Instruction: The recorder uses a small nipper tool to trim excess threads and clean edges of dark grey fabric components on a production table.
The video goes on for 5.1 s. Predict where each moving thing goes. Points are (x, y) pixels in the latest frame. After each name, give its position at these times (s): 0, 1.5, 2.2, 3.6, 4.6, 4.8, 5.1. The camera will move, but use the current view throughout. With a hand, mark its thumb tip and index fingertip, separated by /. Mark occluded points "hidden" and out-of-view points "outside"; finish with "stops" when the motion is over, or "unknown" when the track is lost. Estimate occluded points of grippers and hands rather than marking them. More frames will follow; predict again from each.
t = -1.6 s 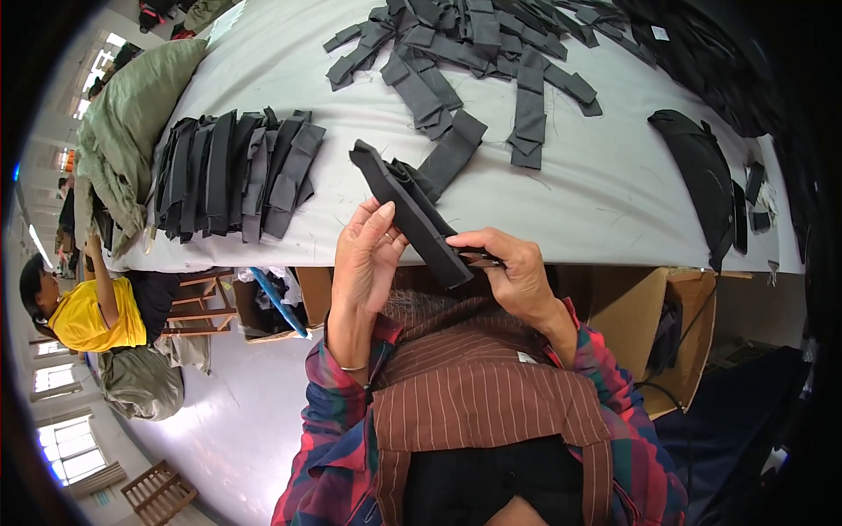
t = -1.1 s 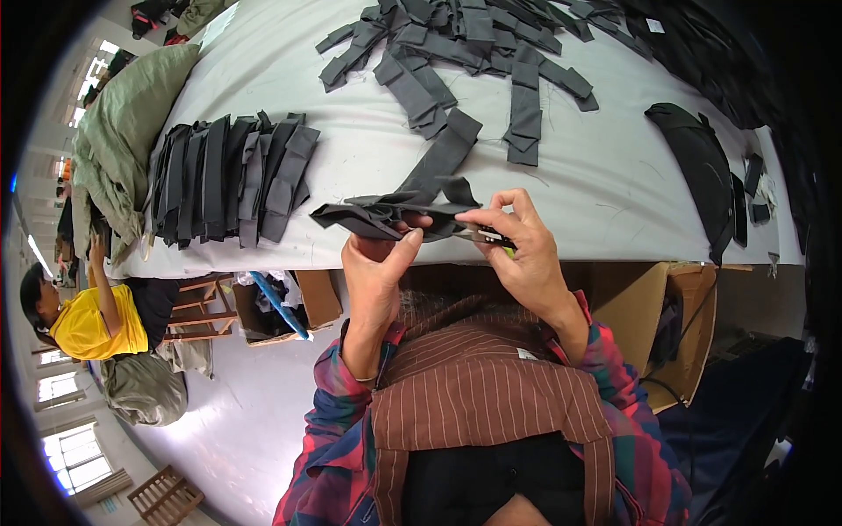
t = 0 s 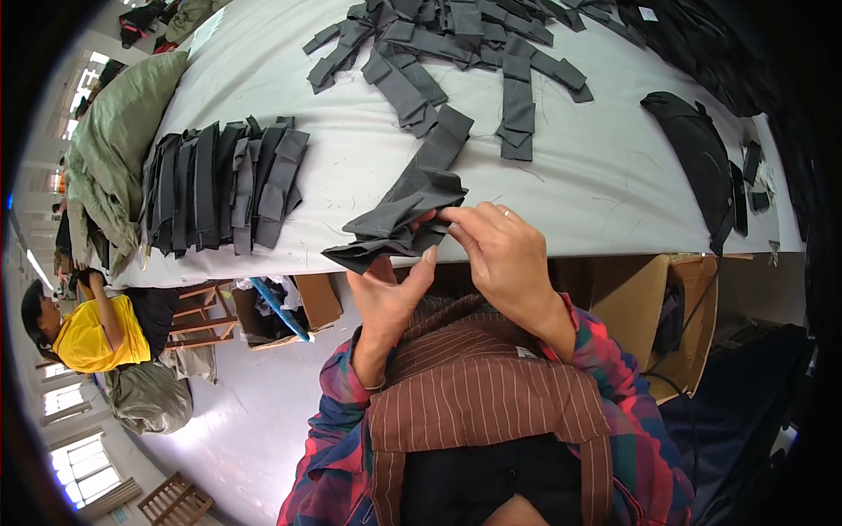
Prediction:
dark grey fabric strip: (399, 224) (434, 260) (420, 289) (438, 251) (421, 258) stops
small thread nipper: (454, 229) (468, 212) (454, 206) (463, 285) (464, 230) stops
left hand: (433, 254)/(405, 216) (430, 248)/(414, 194) (421, 281)/(431, 210) (424, 228)/(436, 202) (413, 248)/(412, 206) stops
right hand: (450, 231)/(452, 221) (464, 221)/(462, 200) (463, 207)/(459, 195) (468, 270)/(453, 262) (463, 235)/(462, 224) stops

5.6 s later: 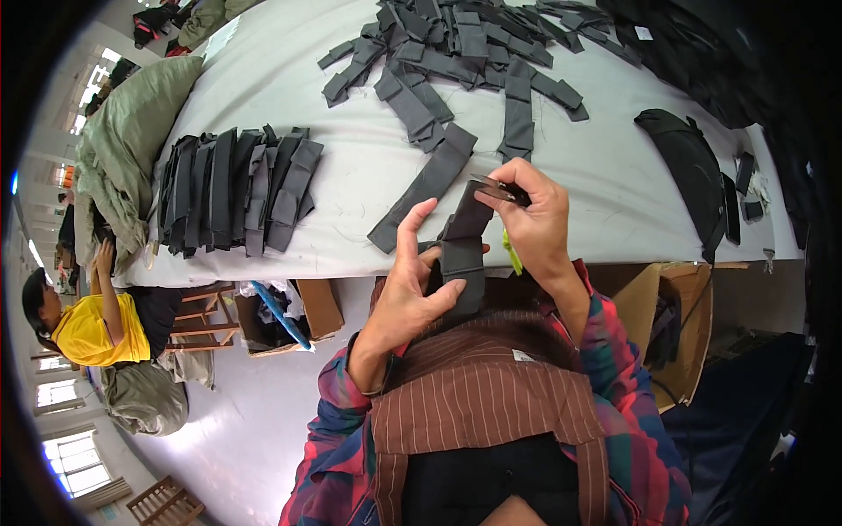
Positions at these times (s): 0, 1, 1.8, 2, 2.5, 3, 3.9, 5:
dark grey fabric strip: (462, 252) (440, 201) (456, 207) (458, 208) (442, 194) (442, 195) (431, 150) (453, 177)
small thread nipper: (497, 192) (511, 183) (494, 169) (492, 170) (504, 159) (502, 171) (522, 177) (493, 205)
left hand: (461, 280)/(446, 214) (426, 170)/(442, 189) (450, 176)/(456, 196) (451, 178)/(455, 196) (430, 165)/(442, 187) (431, 164)/(443, 186) (433, 182)/(417, 162) (455, 200)/(429, 192)
right hand: (482, 195)/(491, 189) (483, 190)/(481, 153) (507, 169)/(487, 152) (504, 170)/(485, 157) (517, 168)/(507, 145) (519, 173)/(503, 161) (508, 182)/(504, 155) (500, 211)/(498, 193)

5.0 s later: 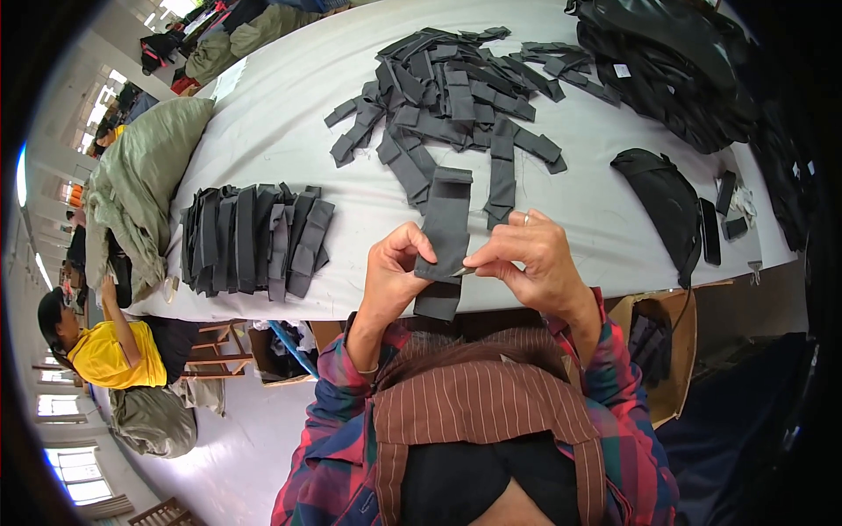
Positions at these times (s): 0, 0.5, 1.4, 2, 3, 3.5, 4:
dark grey fabric strip: (443, 246) (440, 241) (433, 225) (437, 224) (457, 229) (441, 227) (442, 223)
small thread nipper: (474, 270) (472, 268) (470, 283) (506, 245) (464, 246) (482, 246) (521, 232)
left hand: (445, 264)/(424, 259) (444, 261)/(427, 254) (435, 246)/(430, 232) (438, 249)/(435, 230) (458, 262)/(458, 247) (433, 258)/(437, 228) (441, 269)/(445, 228)
right hand: (479, 274)/(476, 262) (468, 273)/(469, 260) (461, 283)/(456, 275) (481, 254)/(484, 236) (465, 250)/(470, 237) (464, 251)/(470, 233) (499, 230)/(503, 211)

